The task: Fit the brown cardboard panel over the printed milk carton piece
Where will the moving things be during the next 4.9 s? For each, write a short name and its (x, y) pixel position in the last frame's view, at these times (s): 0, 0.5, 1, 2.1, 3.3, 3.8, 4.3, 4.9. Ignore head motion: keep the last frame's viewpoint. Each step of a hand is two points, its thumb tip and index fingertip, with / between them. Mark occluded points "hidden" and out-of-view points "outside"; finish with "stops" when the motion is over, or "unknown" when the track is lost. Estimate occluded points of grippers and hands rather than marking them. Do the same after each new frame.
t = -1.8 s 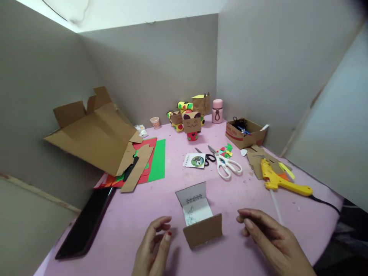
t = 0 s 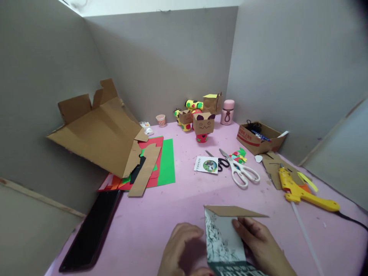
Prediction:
folded brown cardboard panel with printed inside: (226, 240) (226, 234) (226, 230) (224, 239) (218, 243) (217, 245) (215, 241) (228, 226)
left hand: (208, 275)/(202, 238) (215, 259)/(222, 264) (216, 265)/(223, 256) (208, 249)/(202, 224) (210, 232)/(208, 222) (208, 224)/(210, 227) (196, 213)/(195, 206) outside/(197, 203)
right hand: (234, 220)/(231, 225) (235, 220)/(231, 223) (238, 220)/(232, 223) (236, 223)/(234, 224) (224, 237)/(217, 238) (229, 238)/(220, 232) (242, 231)/(230, 220) (253, 241)/(251, 222)

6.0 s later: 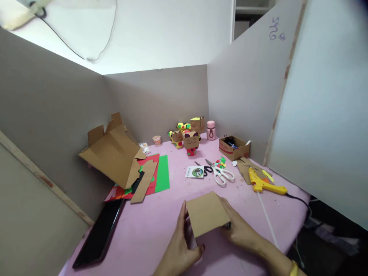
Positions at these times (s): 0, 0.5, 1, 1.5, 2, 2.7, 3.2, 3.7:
left hand: (204, 246)/(185, 202) (203, 246)/(187, 201) (205, 252)/(183, 204) (209, 237)/(199, 201) (214, 225)/(202, 198) (214, 225)/(201, 198) (207, 231)/(189, 197) (202, 224)/(183, 200)

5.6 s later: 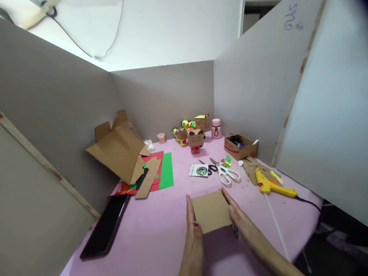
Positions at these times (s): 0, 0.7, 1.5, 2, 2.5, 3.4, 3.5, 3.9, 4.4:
folded brown cardboard panel with printed inside: (212, 212) (208, 216) (223, 212) (220, 204) (222, 222) (221, 232) (222, 232) (219, 204) (209, 210)
left hand: (194, 220)/(187, 200) (223, 249)/(187, 203) (191, 222)/(179, 197) (184, 211)/(182, 199) (195, 219)/(194, 207) unknown
right hand: (228, 204)/(223, 189) (216, 241)/(199, 190) (233, 203)/(219, 198) (223, 192)/(222, 205) (224, 203)/(210, 218) (222, 211)/(208, 234) (222, 210)/(209, 230) (219, 201)/(211, 182) (215, 240)/(200, 189)

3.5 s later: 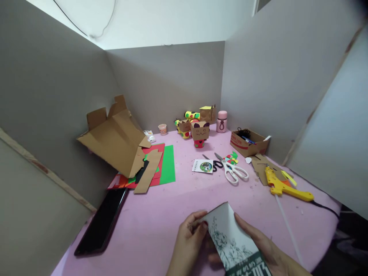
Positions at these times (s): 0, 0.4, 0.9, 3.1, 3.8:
folded brown cardboard panel with printed inside: (231, 239) (230, 209) (217, 214) hidden (190, 212)
small white milk carton piece with green circle: (202, 166) (202, 166) (202, 166) (265, 213) (246, 243)
left hand: (208, 222)/(206, 214) (189, 219)/(187, 205) (221, 250)/(196, 199) unknown
right hand: (231, 214)/(217, 237) (232, 207)/(220, 182) (226, 253)/(206, 190) (263, 222)/(259, 191) outside/(249, 222)

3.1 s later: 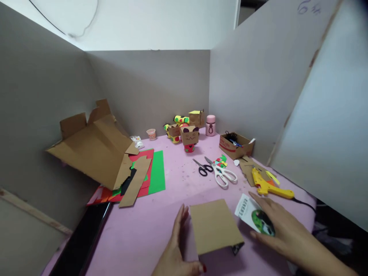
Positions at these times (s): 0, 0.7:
small white milk carton piece with green circle: (255, 216) (244, 258)
right hand: (253, 226)/(249, 194) outside/(241, 227)

